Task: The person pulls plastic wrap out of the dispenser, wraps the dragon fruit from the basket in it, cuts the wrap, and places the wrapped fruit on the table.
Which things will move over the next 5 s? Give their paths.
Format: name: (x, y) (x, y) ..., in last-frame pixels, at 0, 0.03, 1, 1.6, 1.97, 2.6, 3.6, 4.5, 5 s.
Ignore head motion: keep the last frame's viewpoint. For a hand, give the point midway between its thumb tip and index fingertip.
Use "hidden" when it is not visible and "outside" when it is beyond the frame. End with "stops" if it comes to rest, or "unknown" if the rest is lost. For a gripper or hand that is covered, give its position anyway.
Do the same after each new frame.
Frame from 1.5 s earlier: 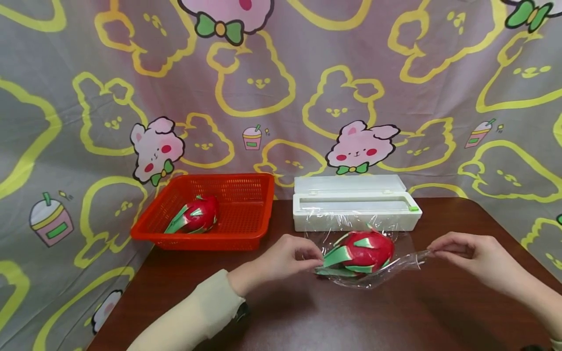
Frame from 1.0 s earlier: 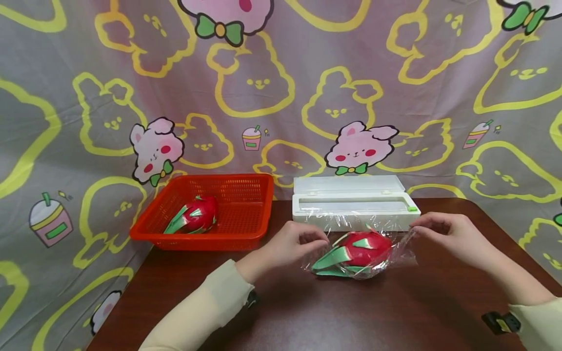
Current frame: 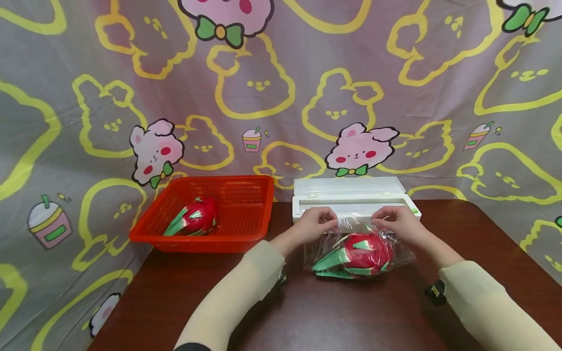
left hand: (339, 225) (340, 226) (340, 222) (348, 246) (345, 251) (346, 233) (356, 224) (360, 240) (357, 240)
right hand: (373, 223) (372, 223) (382, 224) (379, 239) (379, 240) (379, 241) (379, 240) (373, 241) (373, 240)

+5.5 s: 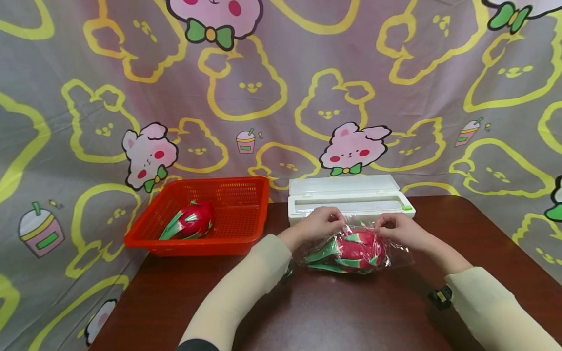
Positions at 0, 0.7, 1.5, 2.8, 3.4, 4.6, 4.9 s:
left hand: (344, 226) (339, 226) (344, 251) (338, 238) (347, 233) stops
right hand: (376, 234) (382, 226) (373, 244) (363, 238) (360, 236) (374, 229) (394, 244)

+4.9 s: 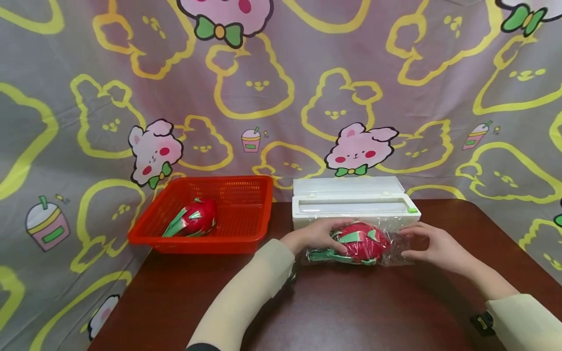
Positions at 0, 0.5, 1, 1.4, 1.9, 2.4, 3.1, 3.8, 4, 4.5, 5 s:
left hand: (353, 236) (353, 237) (354, 237) (354, 237) (353, 237) (353, 237) (338, 239) (307, 257) (306, 252) (317, 247) (320, 254)
right hand: (400, 246) (401, 254) (389, 238) (386, 235) (383, 238) (375, 229) (364, 236) stops

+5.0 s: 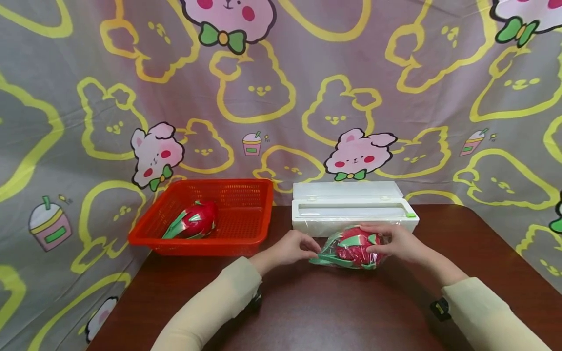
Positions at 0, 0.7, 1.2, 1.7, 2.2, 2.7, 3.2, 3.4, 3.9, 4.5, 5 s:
left hand: (320, 257) (322, 252) (323, 251) (323, 236) (341, 214) (348, 208) (354, 208) (360, 206) (373, 207) (393, 207) (400, 212)
right hand: (363, 239) (362, 240) (364, 240) (392, 214) (403, 211) (403, 216) (405, 216) stops

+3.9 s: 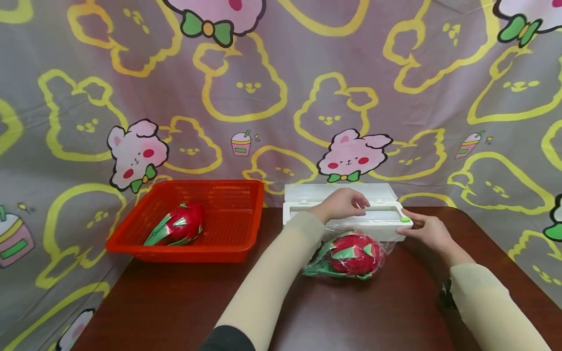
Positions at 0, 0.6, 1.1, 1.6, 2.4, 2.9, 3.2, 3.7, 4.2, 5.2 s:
small green slide cutter: (405, 219) (405, 219) (405, 219) (405, 220) (404, 221) (402, 222) (401, 223) (399, 221) (394, 221) (385, 221)
left hand: (367, 211) (387, 211) (394, 216) (401, 219) (401, 224) (399, 226) (399, 225) (397, 225) (390, 224) (384, 224)

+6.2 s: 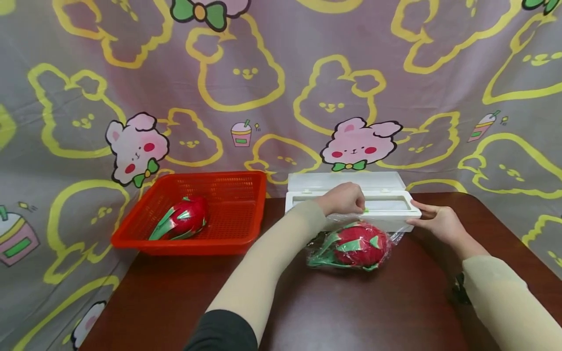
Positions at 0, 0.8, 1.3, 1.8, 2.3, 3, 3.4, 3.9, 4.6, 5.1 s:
small green slide cutter: (365, 210) (328, 211) (317, 212) (316, 210) (316, 211) (300, 210) (298, 210) (292, 210) hidden hidden
left hand: (362, 212) (325, 211) (317, 213) (315, 212) (315, 213) (298, 211) (296, 212) (290, 211) (299, 214) (298, 213)

